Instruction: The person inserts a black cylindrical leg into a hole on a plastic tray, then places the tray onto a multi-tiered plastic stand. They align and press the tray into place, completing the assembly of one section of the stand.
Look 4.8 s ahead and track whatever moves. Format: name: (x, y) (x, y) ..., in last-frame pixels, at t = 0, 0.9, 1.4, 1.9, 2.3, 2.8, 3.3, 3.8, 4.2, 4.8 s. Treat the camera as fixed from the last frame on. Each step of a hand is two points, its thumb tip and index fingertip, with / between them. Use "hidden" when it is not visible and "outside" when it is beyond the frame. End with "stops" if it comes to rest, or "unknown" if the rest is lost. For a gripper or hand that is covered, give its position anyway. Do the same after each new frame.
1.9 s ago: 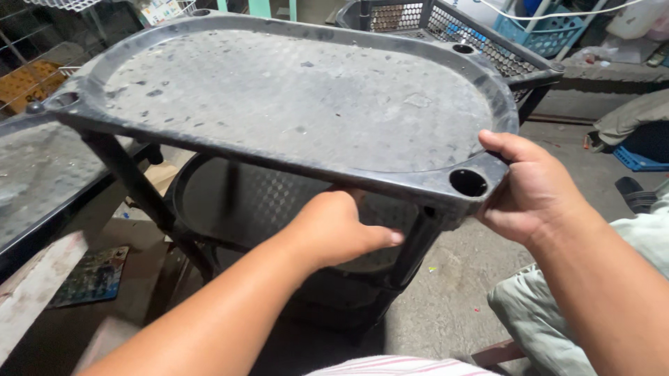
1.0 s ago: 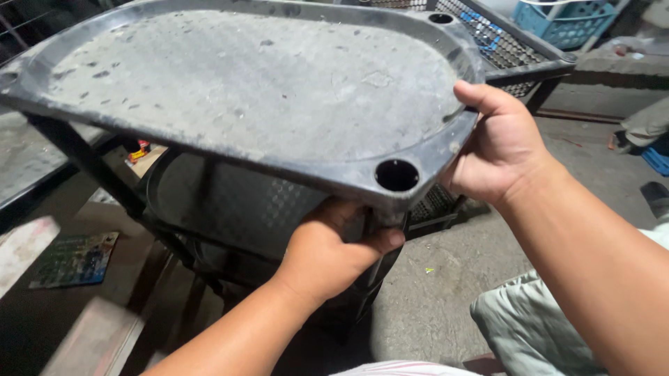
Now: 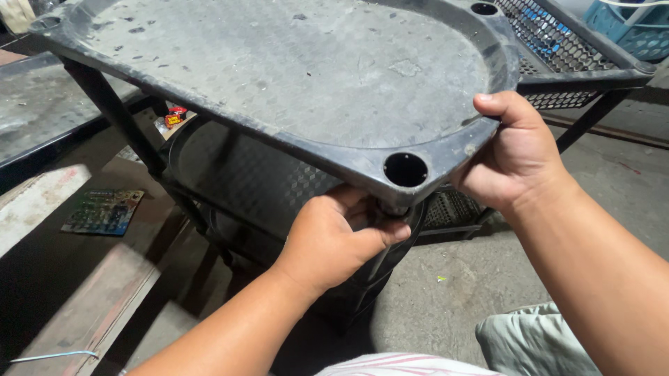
black multi-tiered plastic tray stand: (293, 120) (298, 126) (303, 128) (300, 131) (294, 125) (300, 107) (296, 103) (292, 117) stops
left hand: (405, 234)/(396, 197) (414, 189)/(430, 210) (427, 203)/(438, 207) (425, 203)/(438, 219) (422, 200)/(436, 216) (374, 118)/(413, 170) (335, 90)/(386, 120) (338, 123)/(382, 140) (346, 137)/(373, 148) (356, 145)/(378, 155)
right hand: (473, 98)/(440, 85) (490, 118)/(447, 98) (499, 126)/(452, 103) (519, 99)/(462, 91) (506, 60)/(469, 61) (479, 79)/(479, 56) (467, 69)/(460, 51) (384, 50)/(377, 83) outside/(447, 17) outside

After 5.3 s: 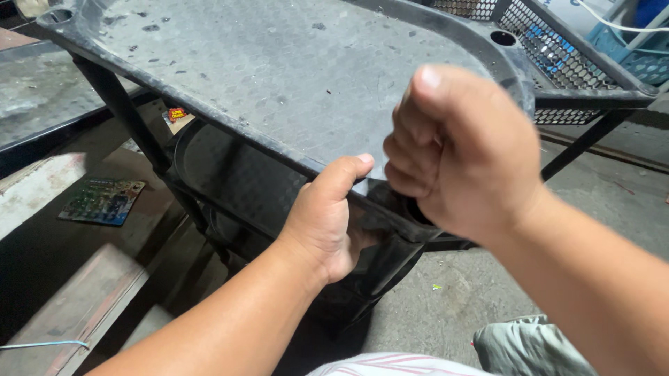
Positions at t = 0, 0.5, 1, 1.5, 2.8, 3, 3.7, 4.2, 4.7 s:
black multi-tiered plastic tray stand: (298, 125) (299, 128) (302, 127) (299, 134) (249, 102) (258, 116) (244, 105) (243, 102) (284, 111)
left hand: (366, 158)/(382, 168) (360, 160)/(377, 169) (359, 163)/(378, 174) (358, 166)/(380, 182) (48, 38)/(99, 40) (52, 32)/(114, 43) (53, 27)/(106, 31) (57, 48)/(79, 51) (69, 93)/(91, 92)
right hand: (463, 83)/(468, 139) (463, 116)/(471, 162) (430, 84)/(442, 141) (423, 111)/(420, 148) (502, 167)/(523, 184) (525, 196)/(552, 212) (489, 213)/(475, 223) (499, 166)/(479, 164) (526, 120)/(496, 134)

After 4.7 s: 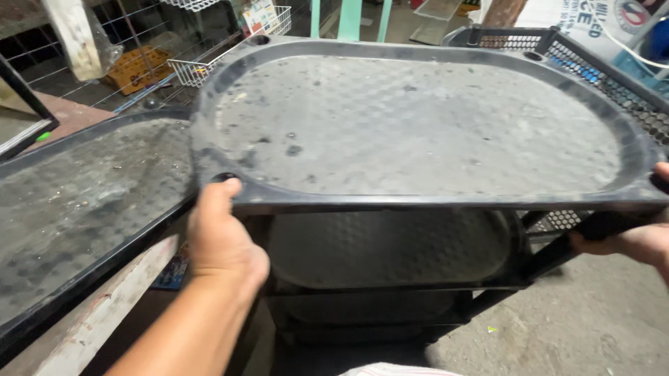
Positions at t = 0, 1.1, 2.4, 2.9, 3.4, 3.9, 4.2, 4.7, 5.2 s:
black multi-tiered plastic tray stand: (408, 172) (406, 185) (405, 198) (368, 198) (366, 201) (368, 194) (372, 191) (381, 197) (392, 201)
left hand: (222, 181)/(228, 175) (212, 207)/(226, 194) (259, 236)/(284, 220) (289, 260)/(283, 222) (290, 267)/(290, 223) (291, 265)/(289, 219) (291, 274)/(287, 218) (296, 282)/(284, 235) (300, 288)/(282, 246)
right hand: (646, 160)/(596, 171) (654, 171)/(596, 184) (345, 257)/(332, 219) (256, 260)/(278, 199) (261, 248)/(285, 207) (265, 243)/(287, 203) (145, 147)/(195, 157) (231, 138)/(278, 183) (264, 156)/(295, 201)

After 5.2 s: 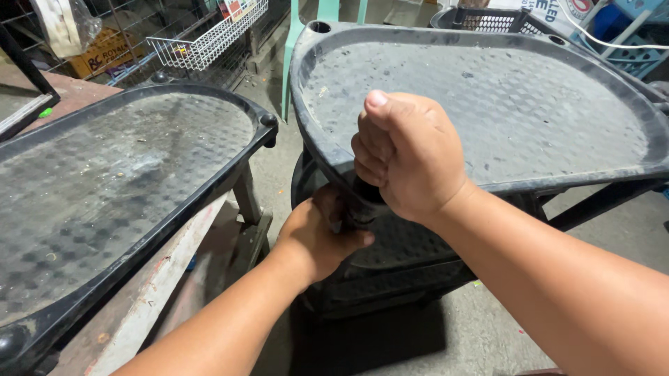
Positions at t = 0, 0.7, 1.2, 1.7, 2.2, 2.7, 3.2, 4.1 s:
black multi-tiered plastic tray stand: (455, 157) (448, 151) (454, 158) (452, 160) (448, 152) (449, 154) (454, 157) (467, 201)
left hand: (371, 242)/(343, 207) (365, 240)/(345, 204) (367, 245)/(345, 212) (369, 245)/(360, 208) (365, 238)/(352, 206) (362, 230)/(364, 196) (349, 228)/(357, 191) (241, 84)/(263, 98)
right hand: (387, 107)/(406, 150) (386, 118)/(399, 160) (385, 74)/(401, 128) outside/(459, 92) (351, 133)/(369, 163) (382, 204)/(436, 129) (386, 184)/(372, 191) (413, 295)/(367, 275)

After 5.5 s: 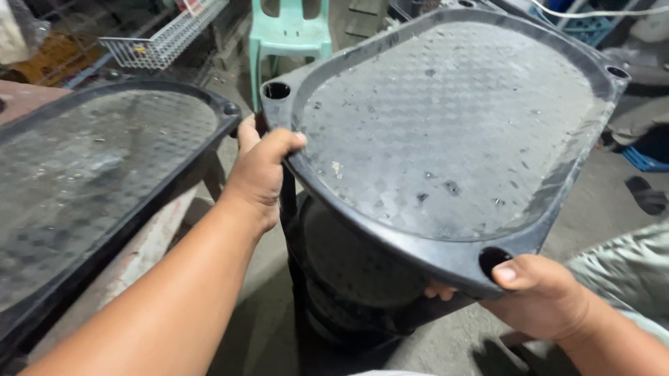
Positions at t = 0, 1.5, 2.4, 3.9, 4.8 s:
black multi-tiered plastic tray stand: (434, 167) (366, 162) (449, 144) (449, 133) (455, 133)
left hand: (289, 136)/(277, 113) (223, 190)/(228, 177) (490, 182)/(433, 171) (393, 198)/(397, 166) (422, 149)/(436, 168)
right hand: (500, 269)/(448, 272) (511, 154)/(458, 162) (569, 144)/(535, 140) (438, 180)/(431, 144) (440, 192)/(439, 155)

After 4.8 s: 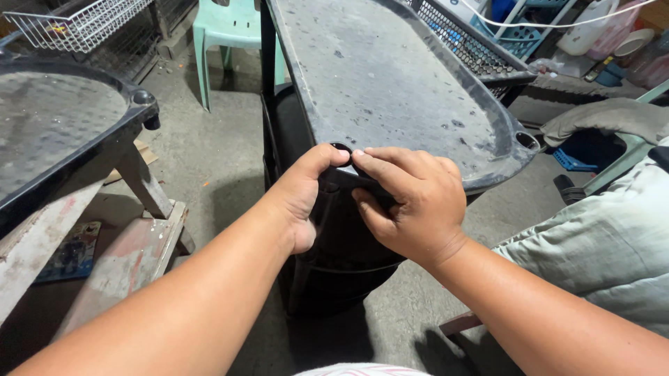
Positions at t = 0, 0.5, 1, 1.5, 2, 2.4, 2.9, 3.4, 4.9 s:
black multi-tiered plastic tray stand: (376, 136) (373, 144) (380, 144) (375, 146) (371, 145) (373, 150) (376, 146) (368, 150) (365, 149)
left hand: (345, 152)/(362, 171) (339, 163)/(340, 158) (339, 172)/(333, 142) (329, 185)/(338, 168) (340, 218)/(335, 191) (344, 221)/(328, 198) (345, 221)/(329, 205) (359, 219)/(350, 198) (353, 177)/(319, 142)
right hand: (360, 196)/(356, 158) (358, 206)/(352, 167) (366, 214)/(354, 170) (371, 222)/(356, 173) unknown

